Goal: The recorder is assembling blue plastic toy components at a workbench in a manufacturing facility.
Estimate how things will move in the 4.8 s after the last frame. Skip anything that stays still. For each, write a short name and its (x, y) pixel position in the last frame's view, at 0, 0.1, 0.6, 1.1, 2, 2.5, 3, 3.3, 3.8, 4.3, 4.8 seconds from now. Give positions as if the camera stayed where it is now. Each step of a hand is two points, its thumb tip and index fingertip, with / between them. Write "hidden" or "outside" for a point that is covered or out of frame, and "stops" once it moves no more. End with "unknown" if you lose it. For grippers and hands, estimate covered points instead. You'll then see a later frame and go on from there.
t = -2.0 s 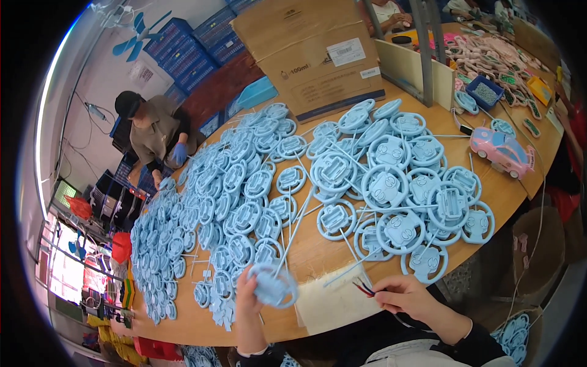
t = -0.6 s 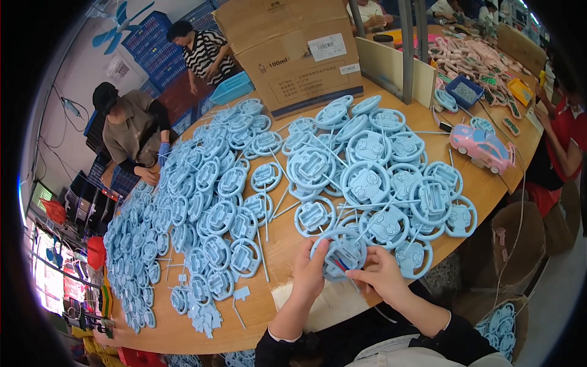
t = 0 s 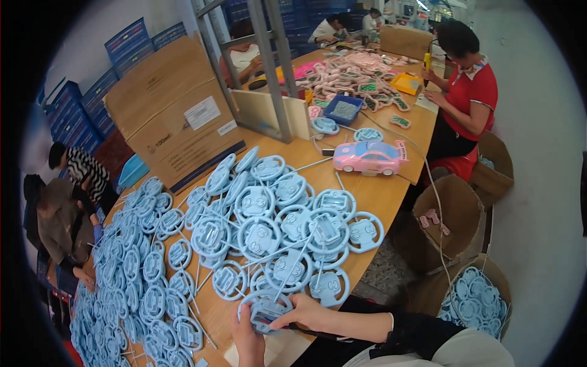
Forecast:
red and blue test probe with cable: (266, 321) (265, 319) (264, 315) (268, 314) (267, 316) (264, 319) (261, 320) (277, 314) (306, 281) (309, 292) (249, 331)
blue toy steering wheel remote: (266, 311) (265, 309) (264, 306) (268, 302) (266, 305) (266, 308) (244, 303) (122, 280) hidden hidden hidden
blue toy steering wheel remote: (210, 235) (210, 235) (210, 235) (210, 235) (210, 235) (210, 235) (210, 235) (210, 235) (214, 235) (219, 293) (216, 313)
left hand: (242, 306)/(250, 302) (244, 308)/(250, 301) (251, 311)/(250, 297) (247, 304)/(257, 294) (253, 309)/(254, 298) (255, 309)/(254, 298) (231, 305)/(232, 296) (116, 282)/(121, 278) (215, 239)/(197, 236) (212, 293)/(209, 288) (211, 312)/(204, 302)
right hand: (275, 326)/(266, 310) (274, 324)/(266, 308) (271, 322)/(268, 307) (275, 317)/(274, 305) (272, 323)/(268, 307) (271, 323)/(269, 308) (269, 321)/(269, 312) (286, 318)/(291, 322) (313, 290)/(314, 296) (310, 294)/(312, 298) (260, 334)/(265, 335)

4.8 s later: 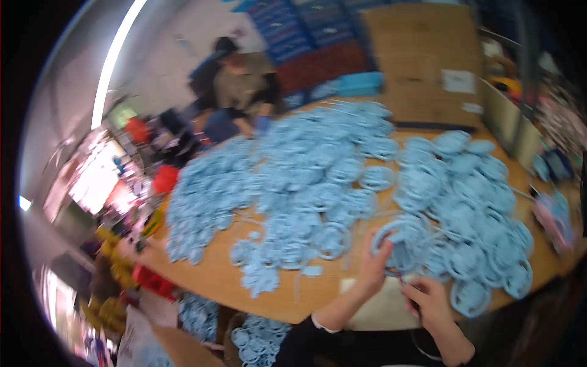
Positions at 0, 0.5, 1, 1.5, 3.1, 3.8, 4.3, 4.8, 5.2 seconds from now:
red and blue test probe with cable: (401, 280) (415, 279) (414, 278) (417, 278) (421, 284) (449, 279) (421, 277) stops
blue toy steering wheel remote: (398, 246) (418, 258) (420, 263) (425, 268) (314, 159) hidden hidden hidden hidden
blue toy steering wheel remote: hidden (426, 183) (426, 183) (426, 183) (426, 183) (422, 224) (428, 260) (427, 266) (428, 267)
left hand: (389, 242)/(386, 230) (403, 253)/(406, 238) (407, 258)/(411, 247) (410, 261)/(416, 252) (313, 160)/(308, 161) (423, 215)/(418, 213) (415, 244)/(421, 239) (417, 252)/(423, 250) (419, 253)/(423, 250)
right hand: (407, 289)/(408, 293) (419, 290)/(433, 280) (418, 286)/(429, 272) (417, 287)/(421, 274) (421, 298)/(417, 298) (453, 292)/(449, 291) (429, 288)/(438, 274) stops

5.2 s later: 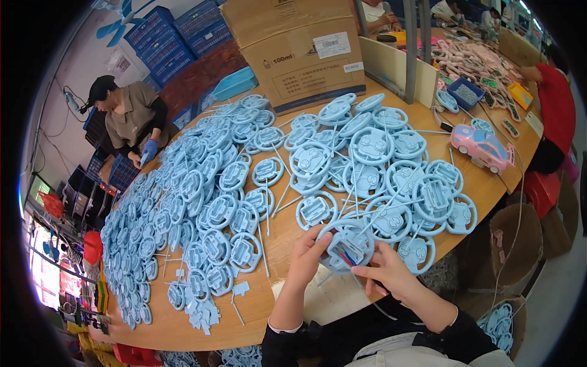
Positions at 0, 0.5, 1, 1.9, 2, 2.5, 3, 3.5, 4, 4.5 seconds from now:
blue toy steering wheel remote: (346, 245) (349, 249) (357, 245) (355, 242) (357, 242) (352, 241) (358, 242) (352, 243) stops
left hand: (329, 235)/(335, 229) (335, 237)/(342, 232) (346, 238)/(345, 230) (335, 243)/(335, 232) (336, 244)/(336, 233) (333, 241)/(335, 232) (336, 236)/(342, 232) stops
right hand: (358, 270)/(365, 250) (362, 272)/(366, 252) (359, 270)/(359, 244) (354, 260)/(358, 247) (355, 262)/(358, 248) (349, 260)/(352, 246) (354, 260)/(357, 245) (349, 259)/(352, 241) (349, 260)/(350, 240) (351, 258)/(353, 250)

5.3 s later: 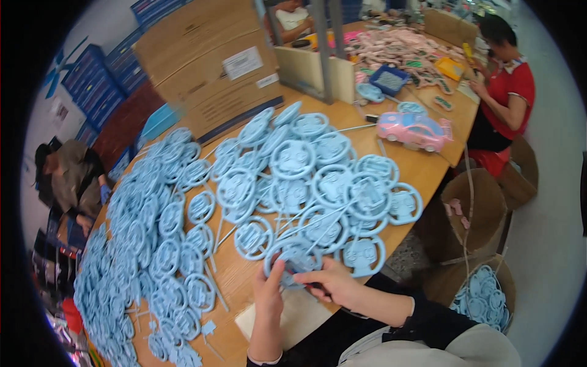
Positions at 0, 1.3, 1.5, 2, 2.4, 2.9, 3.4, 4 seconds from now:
red and blue test probe with cable: (292, 272) (299, 285) (306, 281) (343, 254) (339, 261) (304, 310) (284, 299) (289, 298)
blue toy steering wheel remote: (293, 262) (186, 254) (118, 243) hidden hidden hidden hidden hidden
blue toy steering wheel remote: (254, 238) (254, 238) (254, 238) (254, 238) (252, 274) (210, 309) (269, 287) (277, 288)
left hand: (281, 262)/(281, 253) (164, 261)/(168, 251) (115, 245)/(124, 243) (275, 230)/(241, 213) (269, 265)/(236, 252) (207, 302)/(201, 291) (276, 289)/(253, 274) (283, 287)/(265, 276)
right hand: (298, 278)/(303, 277) (306, 295)/(308, 298) (316, 288)/(316, 291) (353, 265)/(348, 268) (349, 268)/(347, 272) (316, 315)/(317, 315) (294, 302)/(298, 280) (298, 302)/(294, 279)

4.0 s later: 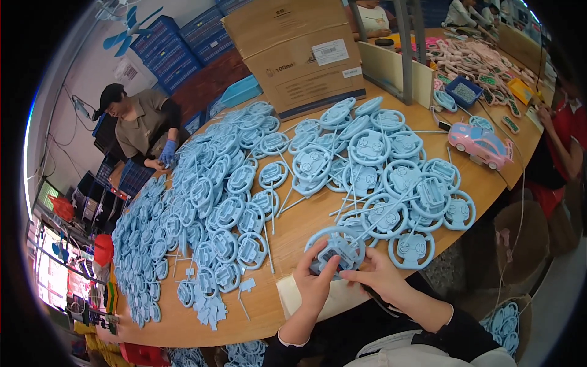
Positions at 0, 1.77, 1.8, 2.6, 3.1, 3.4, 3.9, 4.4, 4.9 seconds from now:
red and blue test probe with cable: (339, 269) (343, 259) (343, 259) (342, 257) (341, 269) (351, 268) (371, 259) (361, 259) (357, 252)
blue toy steering wheel remote: (335, 253) (351, 246) (351, 246) (351, 244) (287, 225) (211, 158) hidden hidden hidden
blue toy steering wheel remote: (312, 163) (312, 163) (312, 163) (312, 163) (312, 163) (312, 163) (320, 156) (298, 192) (358, 233)
left hand: (337, 258)/(324, 243) (338, 250)/(339, 234) (337, 250)/(338, 234) (334, 244)/(337, 234) (270, 222)/(274, 216) (194, 167)/(204, 168) (335, 169)/(309, 149) (286, 190)/(280, 187) (329, 267)/(331, 270)
right hand: (347, 274)/(349, 254) (346, 270)/(350, 253) (345, 270)/(349, 253) (347, 266)/(350, 260) (347, 277)/(349, 276) (362, 277)/(360, 278) (380, 269)/(376, 264) (372, 267)/(367, 265) (359, 263)/(352, 258)

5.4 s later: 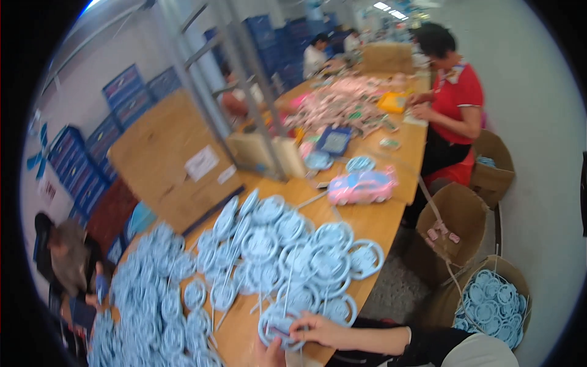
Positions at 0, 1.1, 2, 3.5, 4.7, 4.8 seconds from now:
red and blue test probe with cable: (283, 331) (295, 337) (300, 344) (289, 347) (296, 340) (303, 333)
left hand: (280, 336)/(268, 321) (294, 343)/(265, 319) (297, 347)/(273, 322) (278, 343)/(272, 330) (198, 294)/(192, 290) (240, 289)/(226, 281)
right hand: (295, 336)/(292, 333) (308, 341)/(311, 315) (304, 349)/(301, 335) (294, 354)/(292, 336) (307, 343)/(307, 345) (313, 338)/(312, 341)

